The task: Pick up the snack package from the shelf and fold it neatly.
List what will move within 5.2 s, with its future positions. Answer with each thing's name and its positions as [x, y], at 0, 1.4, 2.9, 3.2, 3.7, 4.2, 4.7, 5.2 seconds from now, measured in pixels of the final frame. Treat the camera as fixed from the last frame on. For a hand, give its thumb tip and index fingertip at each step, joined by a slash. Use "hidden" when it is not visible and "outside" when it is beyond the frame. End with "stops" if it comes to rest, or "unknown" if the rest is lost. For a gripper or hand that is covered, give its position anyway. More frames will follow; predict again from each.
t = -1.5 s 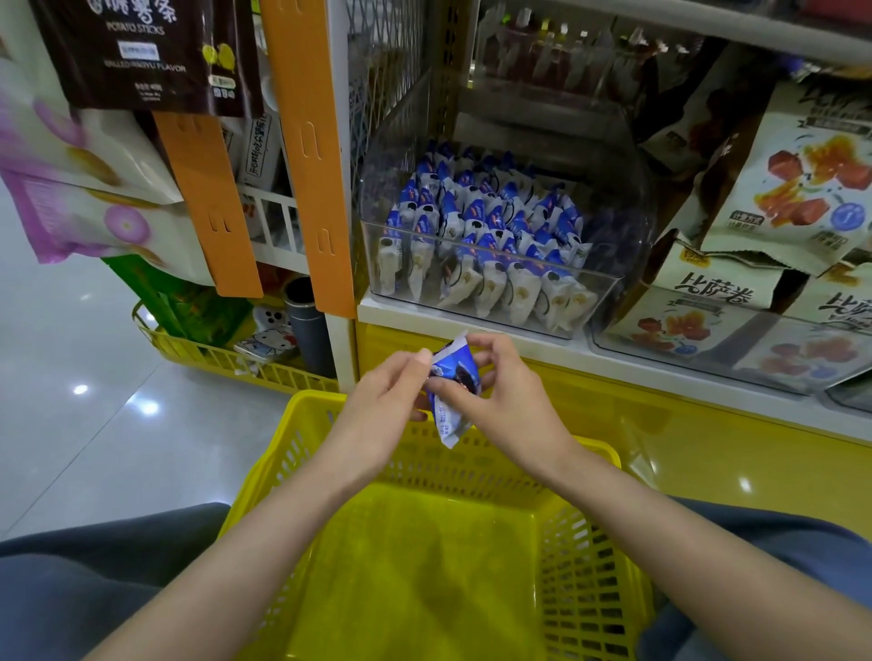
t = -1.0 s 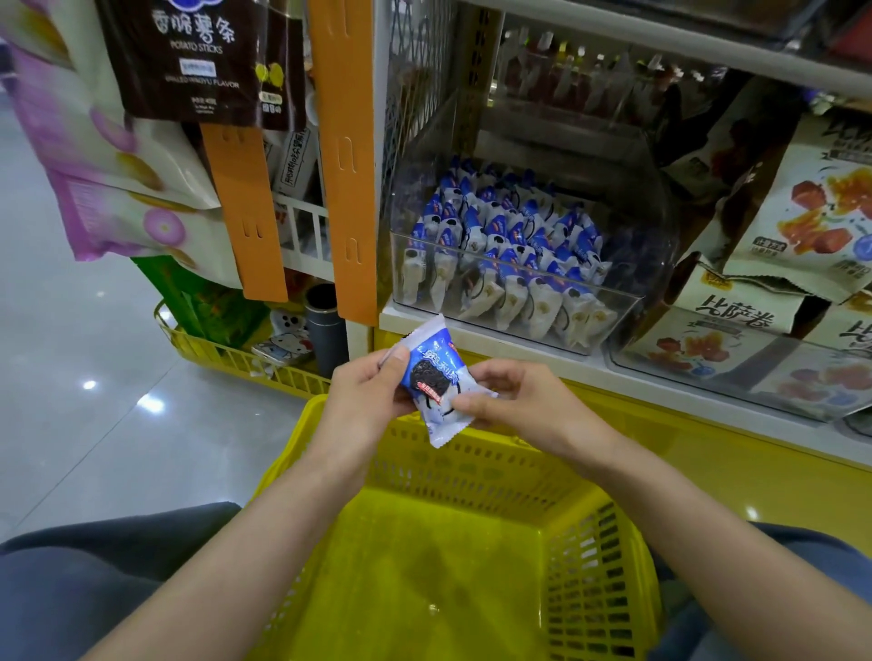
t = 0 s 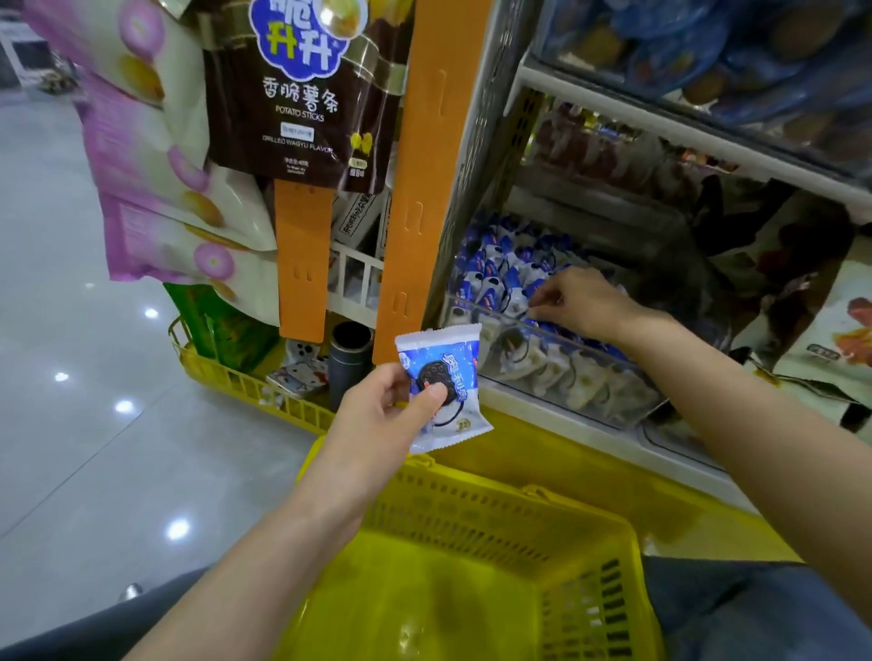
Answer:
blue and white cookie packet: [443, 387] [533, 390] [514, 348] [528, 352] [551, 360] stops
blue and white cookie packet: hidden hidden [464, 358] [478, 378] [486, 472] [504, 421] [500, 485] [498, 487]
left hand: [439, 379]/[444, 369] [515, 387]/[494, 325] [450, 335]/[457, 336] [466, 358]/[469, 352] [501, 416]/[503, 437] [497, 420]/[491, 406] [511, 434]/[523, 444] [517, 441]/[526, 454]
right hand: [526, 309]/[529, 306] [558, 312]/[560, 329] [499, 316]/[509, 327] [515, 294]/[503, 314] [505, 436]/[509, 439] [542, 436]/[546, 428] [515, 462]/[515, 451] [523, 452]/[529, 453]

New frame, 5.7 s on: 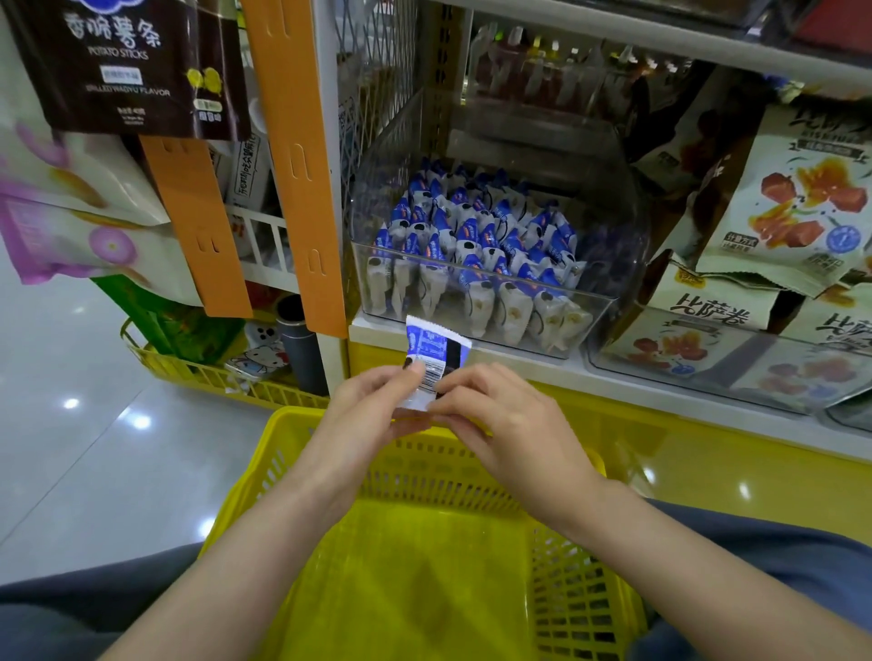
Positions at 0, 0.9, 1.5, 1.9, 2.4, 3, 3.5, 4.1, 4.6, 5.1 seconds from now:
blue and white cookie packet: [433, 364] [454, 378] [434, 410] [454, 395] [449, 437] [446, 365] [446, 428] [431, 354] [394, 342] [353, 317]
blue and white cookie packet: [515, 307] [515, 307] [515, 307] [515, 307] [515, 307] [515, 307] [515, 307] [515, 307] [497, 300] [484, 295]
left hand: [420, 360]/[442, 373] [432, 390]/[448, 362] [422, 385]/[413, 391] [423, 365]/[445, 386] [431, 380]/[436, 410] [418, 364]/[418, 357] [433, 379]/[442, 397] [416, 364]/[418, 350] [413, 347]/[401, 310] [378, 317]/[366, 286]
right hand: [435, 416]/[435, 406] [448, 381]/[459, 361] [418, 421]/[428, 389] [423, 409]/[454, 359] [442, 379]/[440, 392] [481, 363]/[478, 377] [441, 386]/[441, 387] [464, 369]/[477, 345] [477, 296]/[472, 280] [462, 262]/[481, 270]

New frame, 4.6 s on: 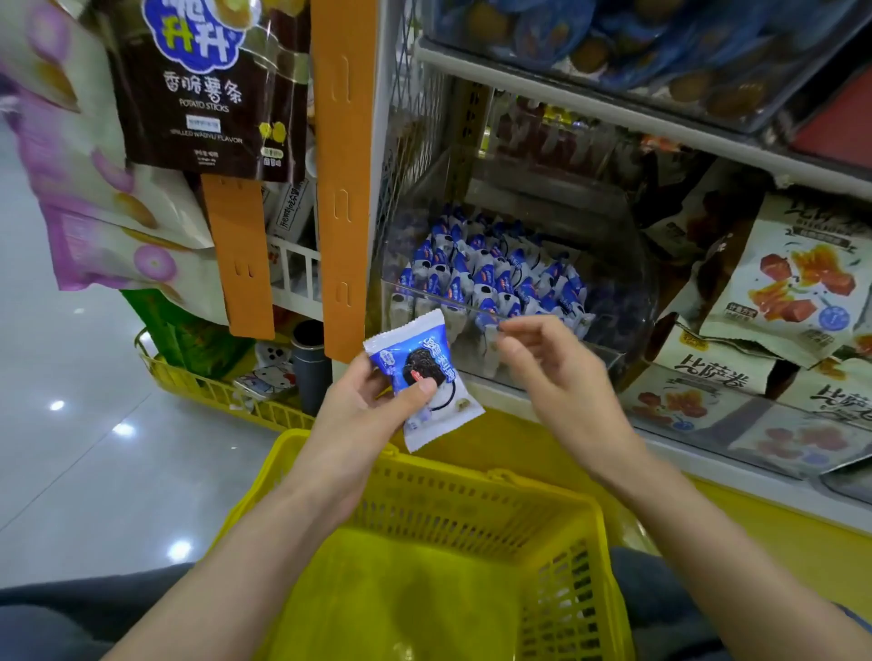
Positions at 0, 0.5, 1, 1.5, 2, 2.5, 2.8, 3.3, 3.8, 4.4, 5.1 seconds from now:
blue and white cookie packet: [424, 379] [391, 354] [403, 337] [414, 345] [430, 360] [502, 284] [485, 310] [464, 320] [475, 330] stops
blue and white cookie packet: [509, 343] [493, 335] [492, 258] [444, 380] [397, 363] [393, 353] [395, 355] [397, 358] [420, 382] [448, 445] [446, 465]
left hand: [436, 384]/[425, 348] [406, 353]/[395, 323] [397, 335]/[405, 315] [396, 337]/[428, 329] [418, 352]/[410, 347] [388, 328]/[394, 323] [389, 328]/[395, 326] [391, 328]/[396, 323] [417, 353]/[417, 348] [448, 405]/[452, 410] [449, 414]/[452, 432]
right hand: [498, 341]/[494, 326] [479, 304]/[496, 313] [506, 219]/[503, 224] [454, 308]/[443, 320] [436, 352]/[429, 327] [504, 268]/[516, 276] [476, 301]/[509, 302] [459, 294]/[482, 303] [475, 268]/[467, 271] [464, 403]/[452, 407] [450, 431]/[451, 427]

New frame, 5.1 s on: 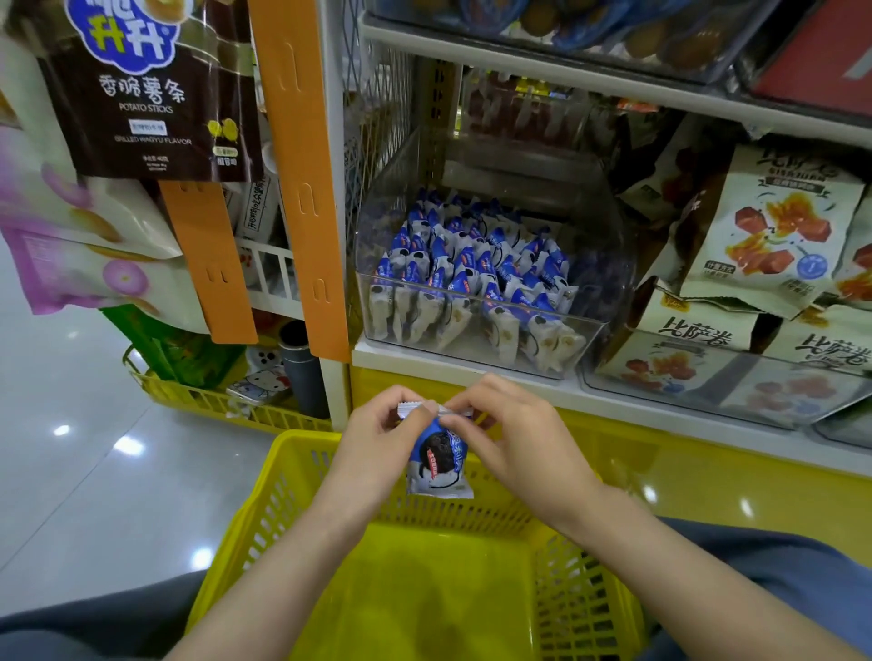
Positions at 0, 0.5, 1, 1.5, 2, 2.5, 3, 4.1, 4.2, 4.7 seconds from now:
blue and white cookie packet: [437, 451] [441, 400] [426, 422] [446, 463] [445, 440] [424, 422] [416, 411] [431, 428] [438, 429] [423, 400]
left hand: [436, 401]/[439, 418] [405, 374]/[408, 369] [410, 380]/[424, 393] [440, 403]/[437, 423] [467, 431]/[446, 395] [433, 399]/[424, 381] [418, 389]/[396, 367] [412, 397]/[422, 414] [425, 398]/[436, 401] [399, 372]/[423, 373]
right hand: [437, 418]/[439, 413] [452, 428]/[447, 420] [428, 434]/[439, 399] [436, 414]/[440, 419] [450, 393]/[446, 398] [437, 417]/[424, 391] [432, 410]/[428, 387] [424, 431]/[440, 370] [426, 433]/[447, 364] [425, 428]/[428, 387]

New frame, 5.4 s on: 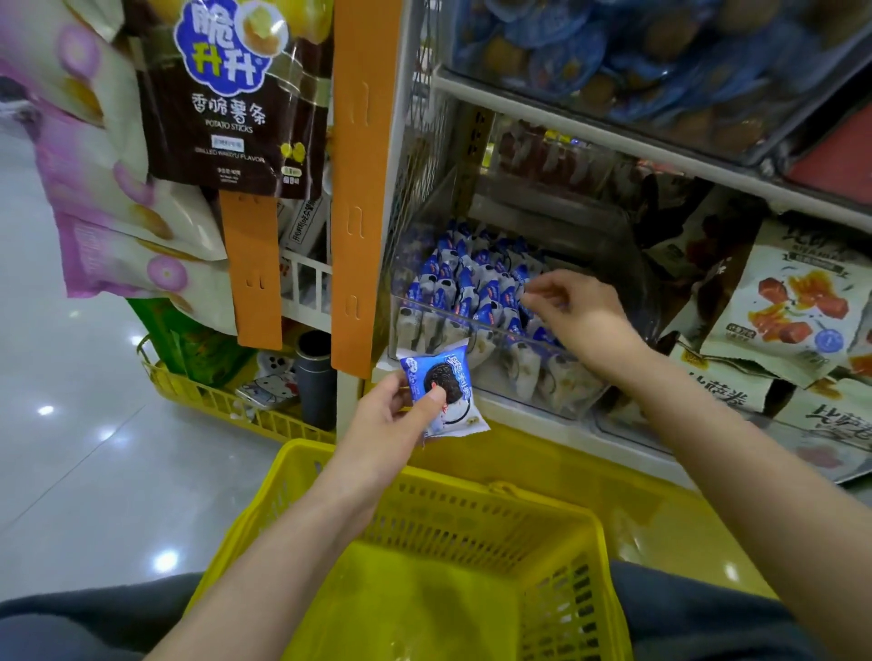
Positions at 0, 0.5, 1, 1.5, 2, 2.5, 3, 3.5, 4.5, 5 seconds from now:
blue and white cookie packet: [443, 391] [437, 368] [451, 373] [450, 386] [528, 303] [530, 341] [505, 341] [508, 344] [514, 352] [514, 352]
blue and white cookie packet: [523, 360] [530, 312] [478, 413] [400, 399] [402, 378] [399, 366] [400, 370] [439, 413] [472, 418] [461, 465]
left hand: [438, 382]/[443, 362] [436, 366]/[429, 345] [433, 361]/[445, 353] [437, 374]/[435, 365] [388, 354]/[400, 360] [390, 347]/[396, 348] [391, 347]/[395, 345] [434, 394]/[440, 382] [456, 418]/[447, 401] [442, 420]/[457, 429]
right hand: [522, 293]/[523, 285] [531, 270]/[530, 273] [493, 341]/[491, 350] [447, 381]/[446, 361] [529, 287]/[542, 278] [525, 340]/[541, 340] [492, 325]/[516, 335] [458, 374]/[453, 375] [500, 411]/[499, 420] [454, 455]/[456, 435]

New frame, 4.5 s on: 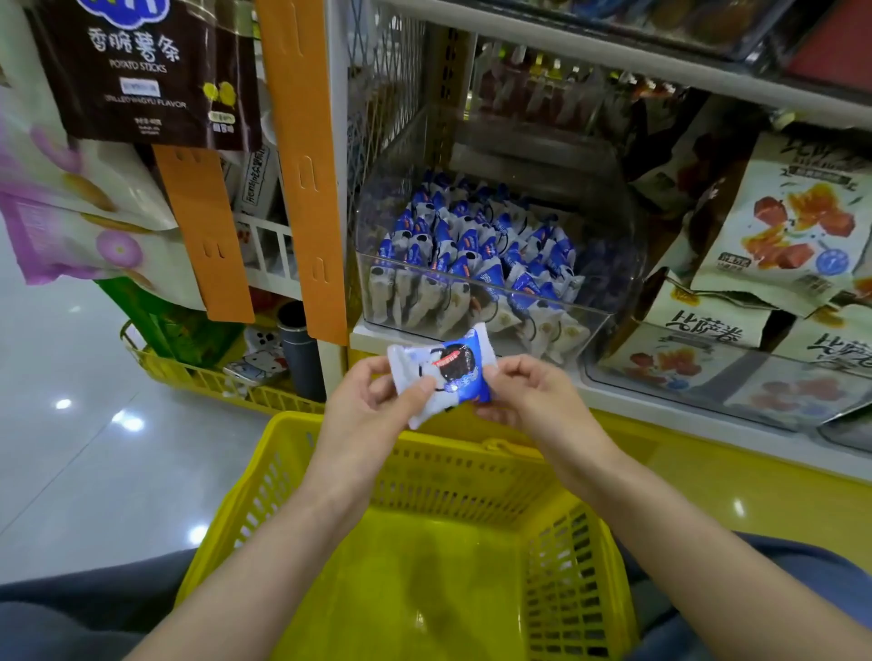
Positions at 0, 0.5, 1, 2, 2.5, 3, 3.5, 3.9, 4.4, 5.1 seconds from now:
blue and white cookie packet: [444, 375] [434, 423] [438, 449] [444, 387] [439, 402] [431, 429] [440, 411] [438, 393] [419, 387] [408, 356]
left hand: [431, 376]/[422, 360] [417, 380]/[433, 388] [433, 397]/[444, 416] [419, 377]/[423, 363] [419, 399]/[433, 384] [419, 393]/[405, 399] [421, 406]/[425, 368] [462, 397]/[450, 378] [398, 358]/[419, 357] [422, 350]/[421, 336]
right hand: [479, 366]/[478, 376] [431, 415]/[434, 394] [434, 404]/[441, 404] [453, 383]/[439, 385] [430, 407]/[457, 400] [418, 439]/[441, 421] [432, 413]/[448, 398] [421, 416]/[448, 385] [435, 408]/[425, 397] [505, 272]/[501, 249]

